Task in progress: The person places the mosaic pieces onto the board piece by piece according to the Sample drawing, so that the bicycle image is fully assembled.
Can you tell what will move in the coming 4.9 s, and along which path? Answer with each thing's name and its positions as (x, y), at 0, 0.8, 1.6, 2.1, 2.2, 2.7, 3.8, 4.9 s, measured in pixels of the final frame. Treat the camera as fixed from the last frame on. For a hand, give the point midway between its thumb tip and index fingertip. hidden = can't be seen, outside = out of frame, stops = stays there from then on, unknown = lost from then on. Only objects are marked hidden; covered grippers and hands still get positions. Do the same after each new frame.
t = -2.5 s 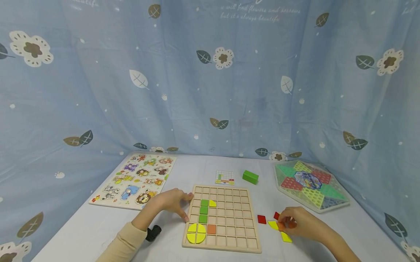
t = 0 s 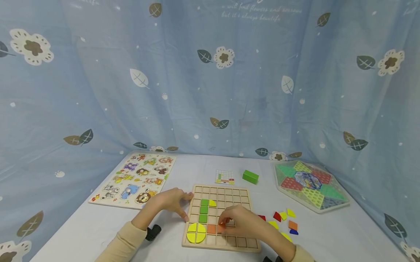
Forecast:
orange square tile: (293, 226) (293, 226) (293, 226) (293, 226) (293, 226) (293, 226) (291, 219) (256, 217)
right hand: (218, 231) (220, 234) (245, 230) (270, 224) (275, 222) (289, 226) (288, 225) (253, 221)

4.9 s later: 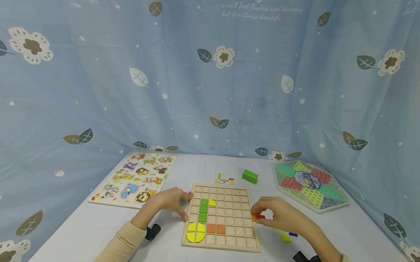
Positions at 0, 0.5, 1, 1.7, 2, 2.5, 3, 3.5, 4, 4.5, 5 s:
orange square tile: (255, 216) (237, 215) (229, 223) (230, 229) stops
red quarter-circle tile: (277, 216) (277, 216) (277, 216) (277, 216) (277, 216) (277, 216) (277, 216) (277, 216) (276, 215) (272, 213) (270, 211)
right hand: (253, 221) (234, 221) (225, 226) (227, 233) (227, 234) (236, 220) (258, 209) (274, 215) (276, 220) (273, 214) (270, 214)

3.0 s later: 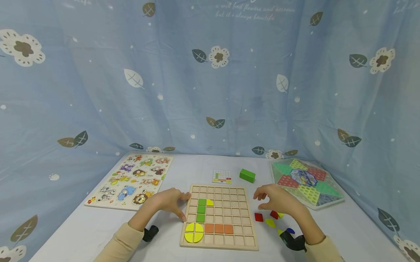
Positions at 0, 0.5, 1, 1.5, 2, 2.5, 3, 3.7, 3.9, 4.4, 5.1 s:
red quarter-circle tile: (274, 215) (274, 215) (273, 213) (269, 211) (267, 209) (262, 203) (244, 208) (237, 220) stops
right hand: (255, 207) (271, 213) (273, 218) (270, 212) (267, 212) (261, 207) (244, 211) (236, 223) (236, 224) (237, 222) (251, 217)

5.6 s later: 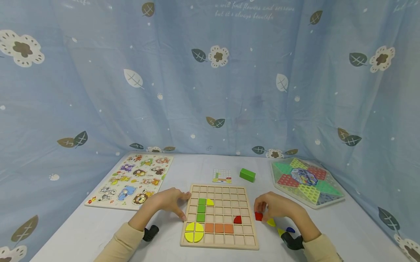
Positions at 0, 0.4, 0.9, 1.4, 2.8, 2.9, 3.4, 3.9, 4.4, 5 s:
red square tile: (259, 216) (258, 215) (254, 211) (246, 218) stops
yellow quarter-circle tile: (280, 213) (280, 213) (280, 213) (280, 213) (280, 213) (279, 212) (277, 211) (275, 211) (272, 209) (270, 206)
right hand: (258, 220) (258, 218) (253, 215) (245, 221) (278, 215) (279, 216) (277, 215) (276, 214) (273, 214) (269, 210)

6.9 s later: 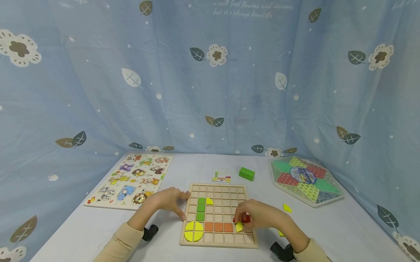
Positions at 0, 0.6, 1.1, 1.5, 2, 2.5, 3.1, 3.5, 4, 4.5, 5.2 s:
yellow quarter-circle tile: (270, 220) (270, 220) (270, 220) (269, 220) (269, 221) (271, 220) (269, 219) (258, 224) (249, 228) stops
right hand: (238, 230) (239, 226) (254, 216) (267, 223) (269, 224) (268, 225) (266, 224) (256, 228) (247, 235) (245, 233) (247, 229)

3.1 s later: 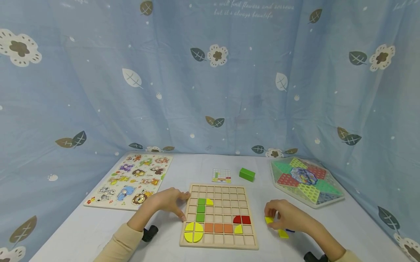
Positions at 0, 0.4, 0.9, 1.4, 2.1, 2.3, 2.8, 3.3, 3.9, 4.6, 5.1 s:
yellow quarter-circle tile: (269, 220) (259, 225) (249, 229) stops
yellow quarter-circle tile: (288, 209) (288, 209) (288, 209) (288, 209) (288, 209) (288, 209) (288, 209) (287, 209) (285, 209) (270, 211) (253, 221)
right hand: (267, 225) (256, 229) (247, 236) (245, 235) (247, 231) (253, 225) (275, 219) (284, 214) (283, 214) (269, 215) (251, 226)

